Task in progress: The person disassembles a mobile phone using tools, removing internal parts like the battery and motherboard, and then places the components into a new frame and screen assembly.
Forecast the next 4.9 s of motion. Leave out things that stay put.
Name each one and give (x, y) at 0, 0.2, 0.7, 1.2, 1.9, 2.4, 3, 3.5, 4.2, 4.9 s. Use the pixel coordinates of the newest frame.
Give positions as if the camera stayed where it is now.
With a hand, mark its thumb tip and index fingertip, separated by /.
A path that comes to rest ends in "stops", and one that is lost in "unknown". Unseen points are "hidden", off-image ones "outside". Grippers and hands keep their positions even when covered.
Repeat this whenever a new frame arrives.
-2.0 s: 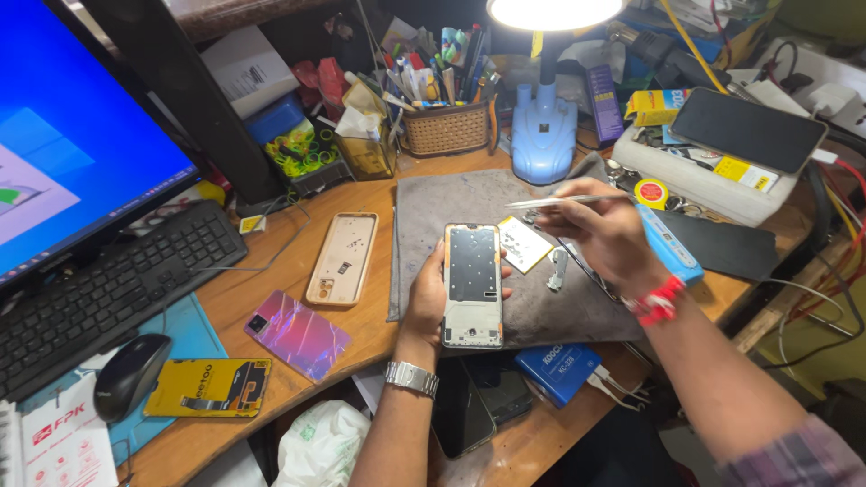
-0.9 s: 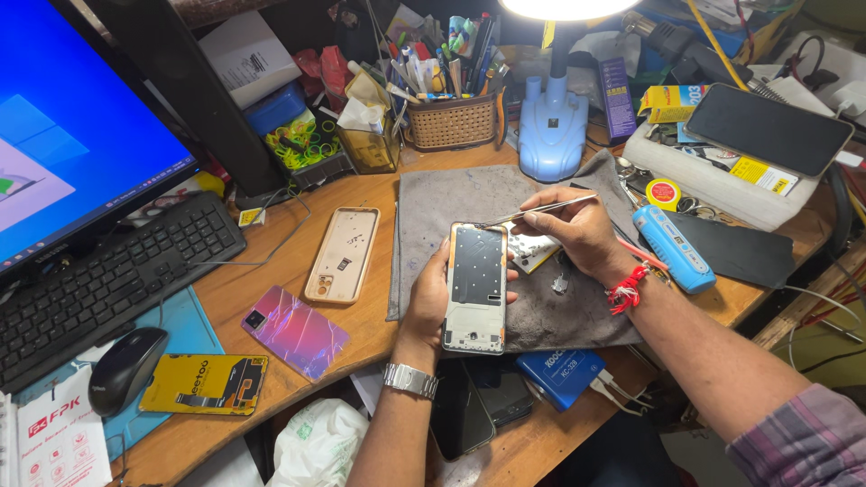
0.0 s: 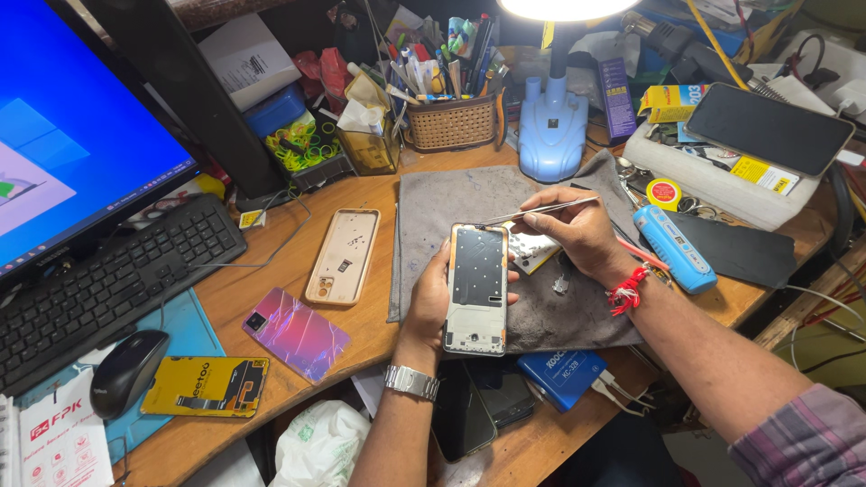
metal tweezers: (540, 211) (540, 211) (577, 184) (529, 207) (524, 212) (526, 212) (604, 214) (511, 277) (595, 298) (585, 290)
left hand: (446, 239)/(496, 237) (445, 239)/(495, 237) (443, 239)/(494, 237) (451, 241)/(501, 237) (444, 245)/(494, 240) (444, 246)/(495, 241) (442, 244)/(493, 236) (438, 242)/(482, 235) (430, 244)/(486, 237) (424, 247)/(475, 232)
right hand: (528, 220)/(523, 210) (528, 220)/(523, 210) (562, 186)/(547, 178) (497, 222)/(496, 210) (492, 224)/(497, 214) (492, 223)/(497, 214) (634, 201)/(588, 188) (504, 284)/(487, 271) (598, 287)/(582, 283) (713, 304)/(724, 307)

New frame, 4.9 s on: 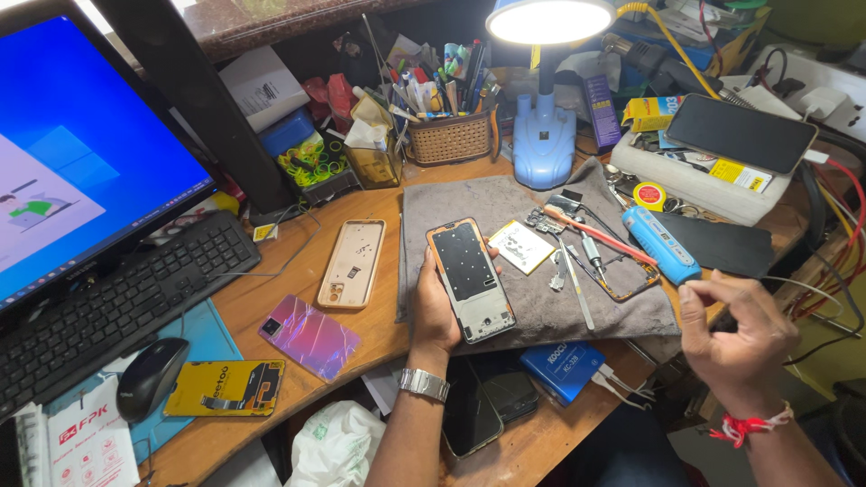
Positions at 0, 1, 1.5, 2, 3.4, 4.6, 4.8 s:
phone frame with orange rim: (471, 280) (467, 280) (463, 273) (481, 291) (479, 297) (482, 303) (486, 306)
pale yellow cleaning cloth: (369, 115) (369, 115) (369, 115) (363, 111) (487, 373) (478, 271) (472, 264)
left hand: (426, 249)/(471, 234) (424, 248)/(470, 235) (389, 261)/(435, 225) (348, 124)/(337, 111) (478, 357)/(474, 349) (459, 281)/(427, 272) (464, 278)/(440, 275)
right hand: (687, 287)/(697, 290) (628, 314)/(637, 306) (480, 323)/(499, 248) (505, 338)/(518, 288) (489, 345)/(482, 333) (461, 273)/(458, 263) (455, 269)/(453, 258)

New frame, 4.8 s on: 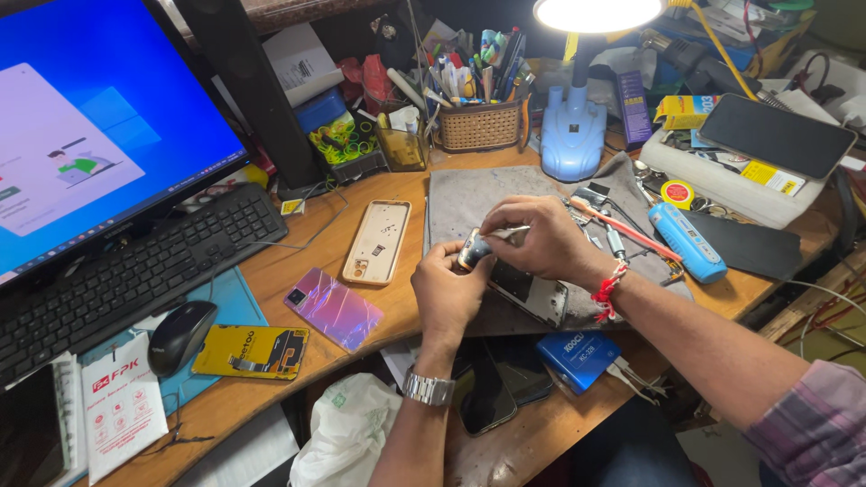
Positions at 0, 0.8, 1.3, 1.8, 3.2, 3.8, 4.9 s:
phone frame with orange rim: (514, 280) (530, 284) (532, 285) (530, 284) (528, 293) stops
pale yellow cleaning cloth: (509, 234) (516, 233) (513, 236) (509, 227) (504, 240) (528, 237) (525, 233)
left hand: (494, 252)/(469, 249) (506, 253)/(483, 247) (505, 251)/(485, 250) (506, 252)/(484, 250) (502, 253)/(484, 253) (516, 246)/(494, 244) (512, 252)/(489, 246)
right hand: (487, 242)/(486, 232) (495, 248)/(497, 216) (490, 249)/(492, 213) (496, 240)/(501, 199) (488, 243)/(504, 204) (500, 237)/(514, 201) (498, 236)/(513, 201)

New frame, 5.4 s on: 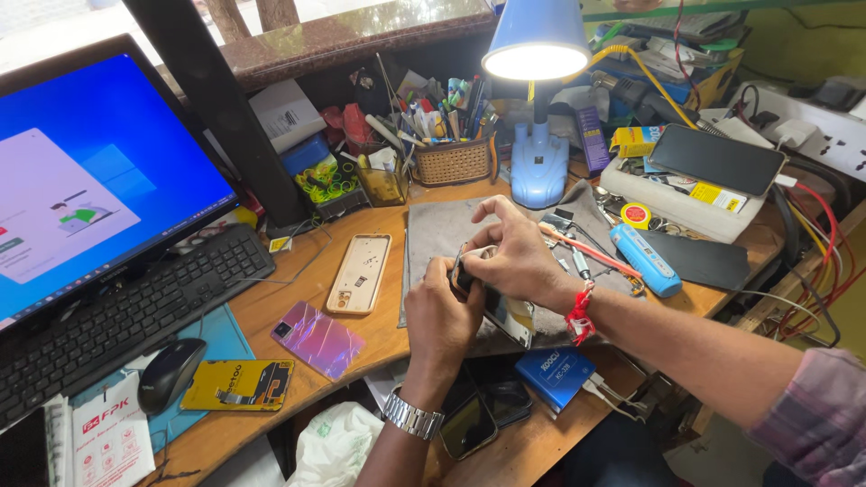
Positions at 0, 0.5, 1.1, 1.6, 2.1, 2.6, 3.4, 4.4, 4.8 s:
phone frame with orange rim: (501, 306) (496, 309) (483, 300) (488, 311) (492, 313) (476, 304) (433, 326) (484, 313) (484, 313)
pale yellow cleaning cloth: (484, 254) (482, 256) (491, 268) (483, 265) (469, 270) (568, 254) hidden (646, 248) (646, 248)
white FPK packaging sleeve: (111, 436) (111, 436) (111, 436) (111, 436) (111, 436) (111, 436) (111, 436) (100, 424) (27, 432)
left hand: (482, 277)/(461, 272) (483, 276)/(460, 274) (475, 281)/(453, 271) (480, 274)/(460, 276) (480, 288)/(461, 278) (463, 286)/(440, 279) (297, 351)/(277, 351) (143, 413)/(55, 447) (91, 417)/outside
right hand: (470, 260)/(477, 223) (468, 258)/(473, 219) (485, 267)/(504, 233) (470, 272)/(485, 239) (466, 270)/(479, 232) (568, 228)/(569, 214) (470, 336)/(474, 277) (541, 334)/(566, 300) (574, 326)/(594, 304)

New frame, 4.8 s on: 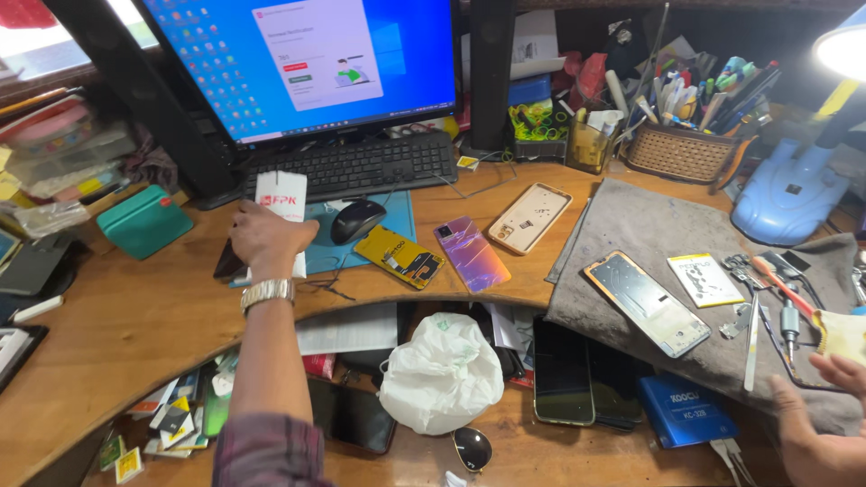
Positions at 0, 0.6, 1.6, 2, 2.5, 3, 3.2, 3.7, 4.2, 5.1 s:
white FPK packaging sleeve: (280, 216) (637, 237) (673, 263) (621, 263) (498, 224) stops
replacement phone screen with blue back: hidden hidden (729, 266) (755, 262) (759, 269) (707, 287) (707, 299) (716, 291) (715, 274) (744, 288)
left hand: (314, 226)/(245, 211) (618, 271)/(621, 197) (597, 310)/(635, 214) (550, 304)/(579, 219) (667, 317)/(713, 252) (710, 308)/(717, 299) (657, 282)/(690, 289) (682, 307)/(705, 312) (703, 334)/(706, 323) (710, 349)/(706, 362)
right hand: (769, 379)/(817, 370) (688, 237)/(689, 228) (733, 253)/(732, 255) (859, 245)/(855, 242) outside/(854, 253) (804, 315)/(767, 306) (752, 319)/(726, 312) (761, 304)/(738, 295) (726, 352)/(715, 319) (725, 358)/(728, 332)

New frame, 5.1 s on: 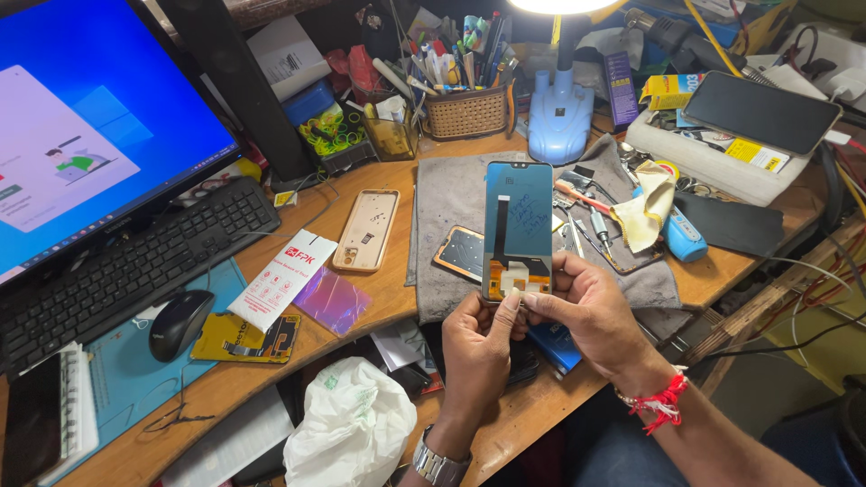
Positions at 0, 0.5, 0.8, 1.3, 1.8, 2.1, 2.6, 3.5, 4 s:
phone frame with orange rim: (464, 253) (464, 253) (464, 253) (464, 253) (503, 259) (506, 261) (503, 258) (495, 255) (500, 262)
replacement phone screen with blue back: (518, 233) (521, 234) (529, 250) (608, 265) (663, 260) (662, 263) (583, 227) (535, 241) (519, 242)
left hand: (515, 296)/(519, 306) (500, 293)/(518, 312) (498, 294)/(515, 315) (564, 318)/(587, 341) (464, 279)/(441, 221) (470, 287)/(475, 201) (455, 274)/(461, 218) (462, 270)/(458, 216) (472, 265)/(468, 213)
right hand: (530, 296)/(526, 271) (527, 298)/(525, 273) (557, 286)/(534, 265) (647, 299)/(570, 274) (701, 300)/(629, 256) (702, 303)/(629, 259) (605, 272)/(585, 214) (569, 283)/(551, 182) (551, 284)/(541, 187)

